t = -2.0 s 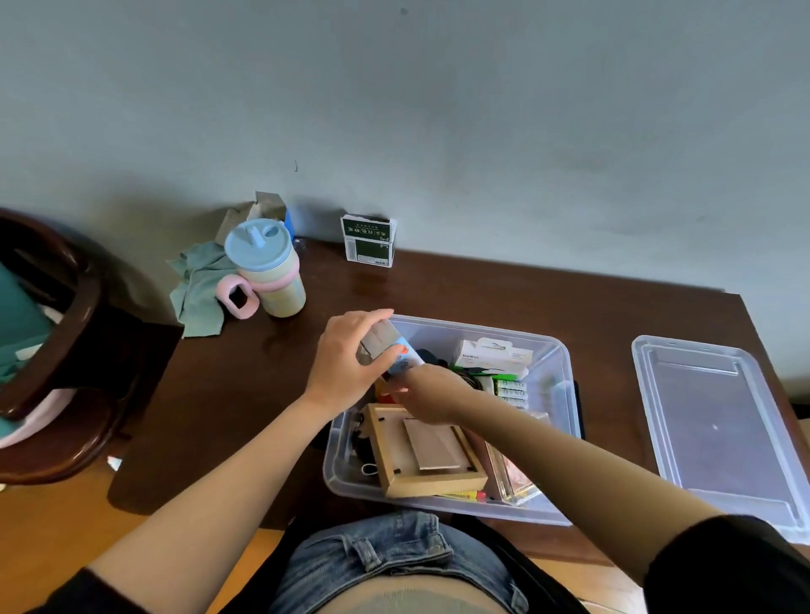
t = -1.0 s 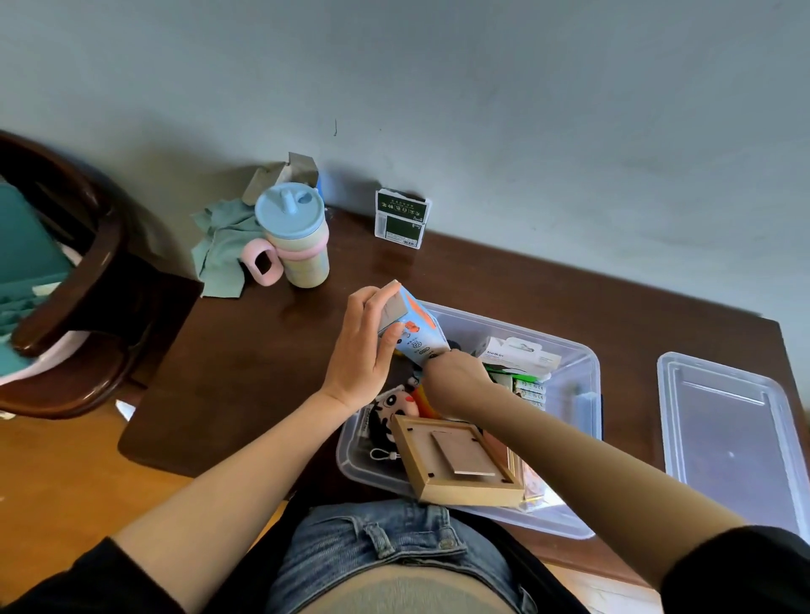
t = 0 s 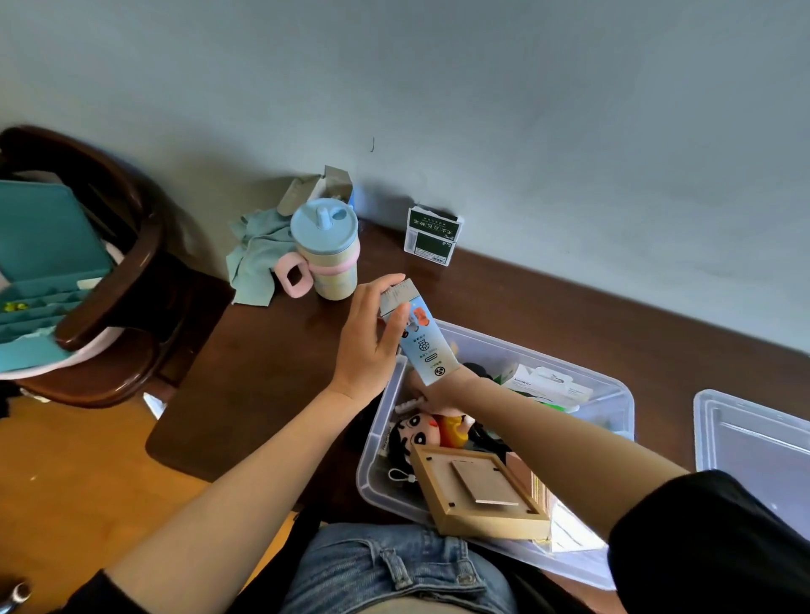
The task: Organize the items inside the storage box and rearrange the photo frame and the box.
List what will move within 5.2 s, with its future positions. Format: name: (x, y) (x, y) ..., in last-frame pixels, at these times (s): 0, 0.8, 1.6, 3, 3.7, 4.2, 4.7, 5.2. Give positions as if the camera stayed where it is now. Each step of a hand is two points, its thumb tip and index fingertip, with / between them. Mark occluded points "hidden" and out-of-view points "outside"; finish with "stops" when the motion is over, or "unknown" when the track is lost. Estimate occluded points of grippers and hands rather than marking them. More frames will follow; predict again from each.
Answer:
light blue carton: (419, 333) (451, 380) (429, 381) stops
pink rose display box: (532, 485) (532, 485) (580, 474) (492, 430) stops
left hand: (401, 299)/(400, 277) (453, 373)/(459, 356) (582, 448)/(565, 411) (438, 339)/(451, 331) (410, 348)/(407, 325) (411, 349)/(409, 324) (412, 347)/(409, 322) (480, 383)/(490, 386)
right hand: (417, 398)/(419, 389) (573, 425)/(575, 425) (596, 420)/(579, 416) (493, 440)/(499, 460) (399, 433)/(396, 426) (387, 441)/(391, 428) (386, 446)/(390, 430) (531, 451)/(538, 446)

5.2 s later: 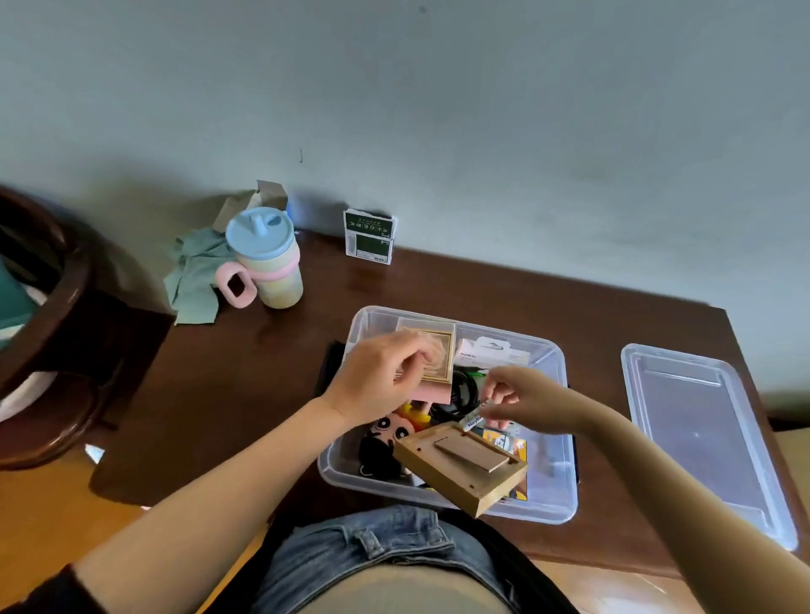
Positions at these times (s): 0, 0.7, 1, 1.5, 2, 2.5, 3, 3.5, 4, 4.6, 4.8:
wooden photo frame: (461, 465) (483, 433) (435, 356) (421, 343) (421, 343) (420, 343) (424, 351) (425, 353) (423, 354) stops
panda picture puzzle cube: (510, 458) (510, 458) (510, 458) (510, 458) (510, 458) (487, 449) (453, 446) (453, 446) (449, 446) (487, 412) (476, 406)
left hand: (421, 352)/(431, 355) (457, 423)/(469, 411) (401, 330)/(406, 318) (388, 328)/(377, 298) (385, 326)/(383, 297) (377, 320)/(377, 294) (378, 328)/(380, 301) (379, 330)/(382, 304) (377, 328)/(381, 301) (372, 325)/(378, 304) (372, 325)/(377, 306)
right hand: (478, 411)/(483, 405) (522, 401)/(514, 406) (521, 399)/(509, 401) (522, 419)/(516, 426) (487, 423)/(487, 422) (496, 393)/(498, 405) (516, 422)/(523, 430) (525, 418)/(512, 427) (471, 417)/(475, 440) (504, 388)/(500, 407) (510, 385)/(513, 384)

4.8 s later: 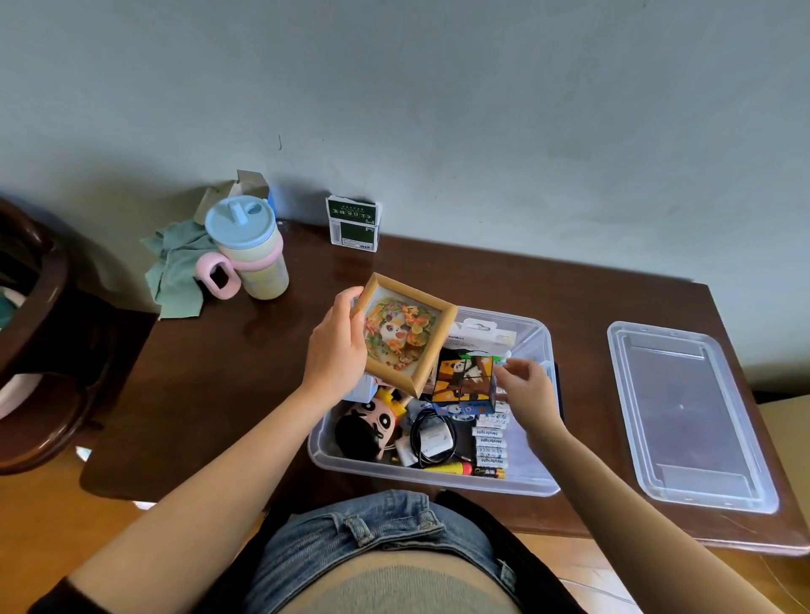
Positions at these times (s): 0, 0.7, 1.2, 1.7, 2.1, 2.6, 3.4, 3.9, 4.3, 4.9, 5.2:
wooden photo frame: (402, 333) (398, 328) (401, 330) (400, 329) (394, 321) (395, 323) (401, 351) (407, 382) (418, 422) (413, 458) (413, 458)
panda picture puzzle cube: (463, 384) (493, 441) (493, 441) (493, 441) (493, 441) (493, 441) (493, 441) (493, 441) (493, 441) (493, 441) (494, 448)
small white case with loop strap: (434, 438) (422, 443) (413, 446) (418, 444) (454, 395) (448, 403) (450, 396) hidden hidden hidden hidden
thin coiled black cable: (433, 437) hidden hidden hidden (456, 418) (461, 411) (461, 411) (461, 411) (461, 411) hidden hidden
left hand: (358, 309)/(362, 290) (350, 308)/(355, 290) (350, 309)/(357, 291) (350, 307)/(356, 291) (344, 304)/(353, 288) (345, 304)/(353, 288) (365, 320)/(373, 306) (405, 343)/(403, 309) (452, 409)/(465, 369) (485, 431)/(488, 419) (479, 444)/(492, 419)
right hand: (498, 364)/(502, 363) (405, 431)/(391, 425) (419, 434)/(418, 422) (419, 455)/(410, 408) (439, 405)/(456, 394) (453, 376)/(466, 385) (410, 458)/(406, 451) (477, 391)/(505, 411) (470, 382)/(479, 396) (474, 382)/(471, 406) (487, 398)/(492, 415)

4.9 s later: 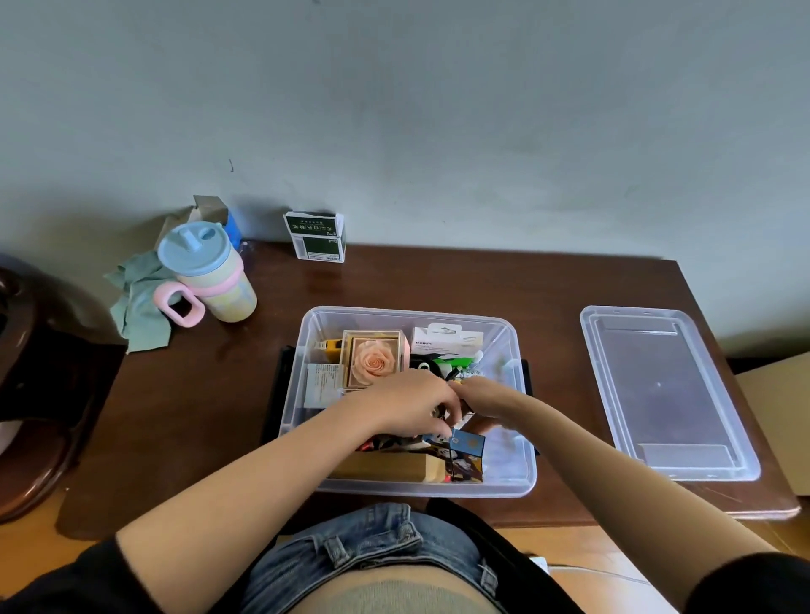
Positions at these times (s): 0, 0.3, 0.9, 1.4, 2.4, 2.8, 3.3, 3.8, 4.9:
light blue carton: (324, 385) (324, 385) (324, 385) (324, 385) (330, 381) (332, 341) (334, 340) (344, 349) (330, 326)
pink rose display box: (375, 361) (375, 361) (375, 361) (375, 361) (368, 361) (427, 365) (437, 369) (434, 375) (434, 375)
panda picture puzzle cube: (458, 452) (462, 448) (442, 435) (438, 430) (421, 434) stops
left hand: (455, 431)/(459, 418) (452, 444)/(465, 417) (430, 432)/(435, 412) (427, 434)/(443, 403) (331, 396)/(340, 354) (332, 354)/(329, 301) (336, 344)/(334, 296) (345, 341)/(334, 309) (342, 335)/(326, 299)
right hand: (445, 382)/(446, 407) (460, 397)/(465, 413) (481, 420)/(475, 414) (480, 402)/(474, 410) (371, 344)/(388, 355) (447, 343)/(443, 372) (443, 350)/(465, 373) (393, 356)/(387, 366) (350, 386)/(341, 373)

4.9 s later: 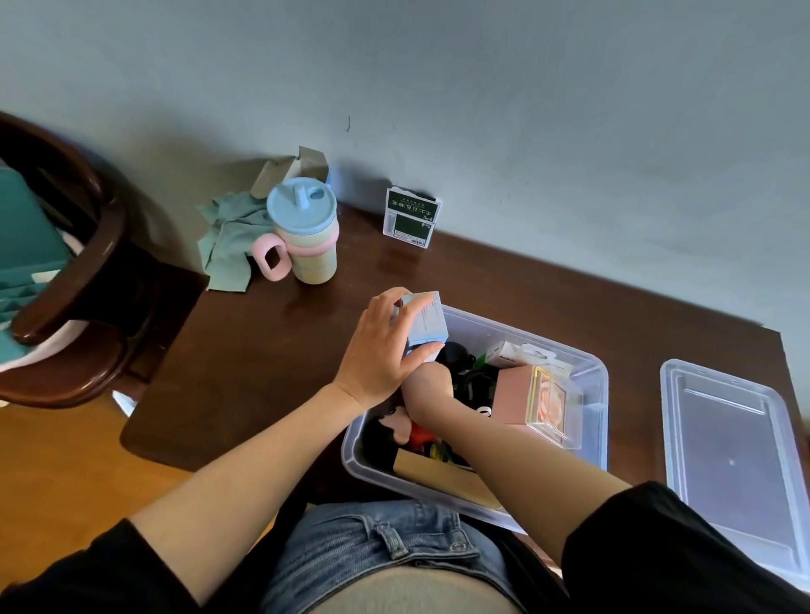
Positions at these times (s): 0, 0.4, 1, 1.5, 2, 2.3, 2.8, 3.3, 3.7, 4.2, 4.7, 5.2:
light blue carton: (424, 323) (419, 323) (419, 323) (416, 321) (418, 347) (412, 358) (403, 377) stops
pink rose display box: (534, 403) (534, 403) (534, 403) (534, 403) (534, 403) (534, 403) (557, 413) (511, 378) (509, 384) (499, 382) (503, 387) (483, 358)
white AA battery: hidden hidden (403, 381) (430, 390) (463, 401) (553, 368) (602, 386) hidden hidden hidden hidden hidden
left hand: (437, 337)/(425, 293) (428, 331)/(414, 291) (419, 324)/(409, 286) (415, 316)/(404, 277) (429, 369)/(430, 327) (487, 375)/(488, 361) (561, 393)/(504, 361) (485, 346)/(463, 335) (486, 354)/(467, 336) (473, 353)/(465, 338) (480, 357)/(469, 337) (458, 336)/(449, 319)
right hand: (414, 380)/(406, 364) (418, 378)/(410, 370) (417, 382)/(411, 367) (406, 373)/(409, 362) (469, 397)/(471, 405) (560, 374)/(548, 377) (604, 396)/(599, 394) (569, 432)/(561, 434) (545, 449)/(539, 458) (516, 450)/(505, 443) (516, 450)/(515, 452) (513, 466)/(498, 433)

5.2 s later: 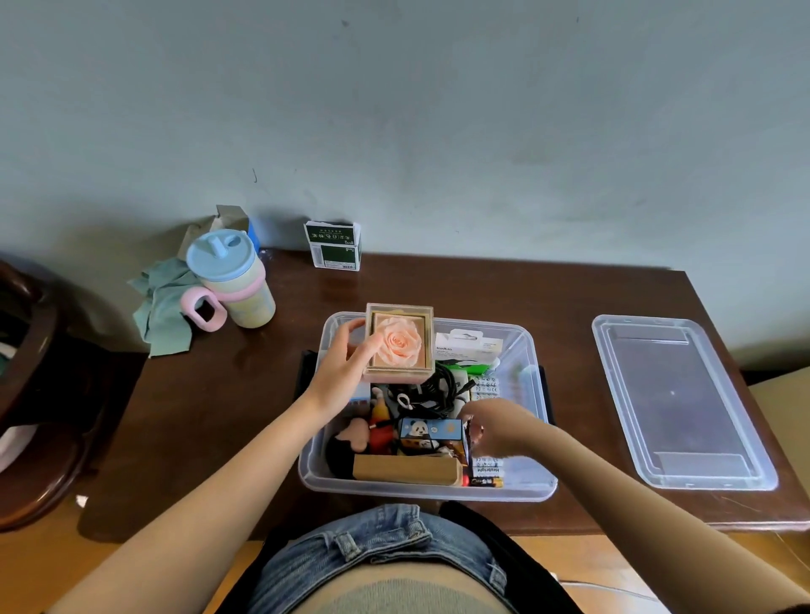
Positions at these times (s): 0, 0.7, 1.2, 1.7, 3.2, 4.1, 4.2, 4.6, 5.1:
pink rose display box: (399, 343) (371, 316) (368, 320) (361, 317) (365, 322) (355, 433) stops
panda picture puzzle cube: (433, 438) (450, 365) (416, 396) (408, 387) stops
cartoon boy doll in red shirt: (363, 436) (363, 436) (363, 436) (353, 446) (457, 372) (451, 384) (431, 390) (417, 412) (421, 378)
left hand: (385, 335)/(378, 323) (337, 308)/(353, 306) (336, 312)/(350, 308) (333, 312)/(343, 304) (335, 312)/(345, 304) (383, 373)/(384, 371) (385, 358)/(396, 342) (449, 389)/(443, 380) (438, 352)/(426, 342)
right hand: (473, 445)/(455, 419) (478, 365)/(464, 356) (438, 381)/(451, 407) (358, 438)/(329, 426) (438, 382)/(458, 365) (435, 378)/(437, 376) (424, 381)/(420, 379) (402, 407)/(399, 388) (473, 379)/(462, 383)

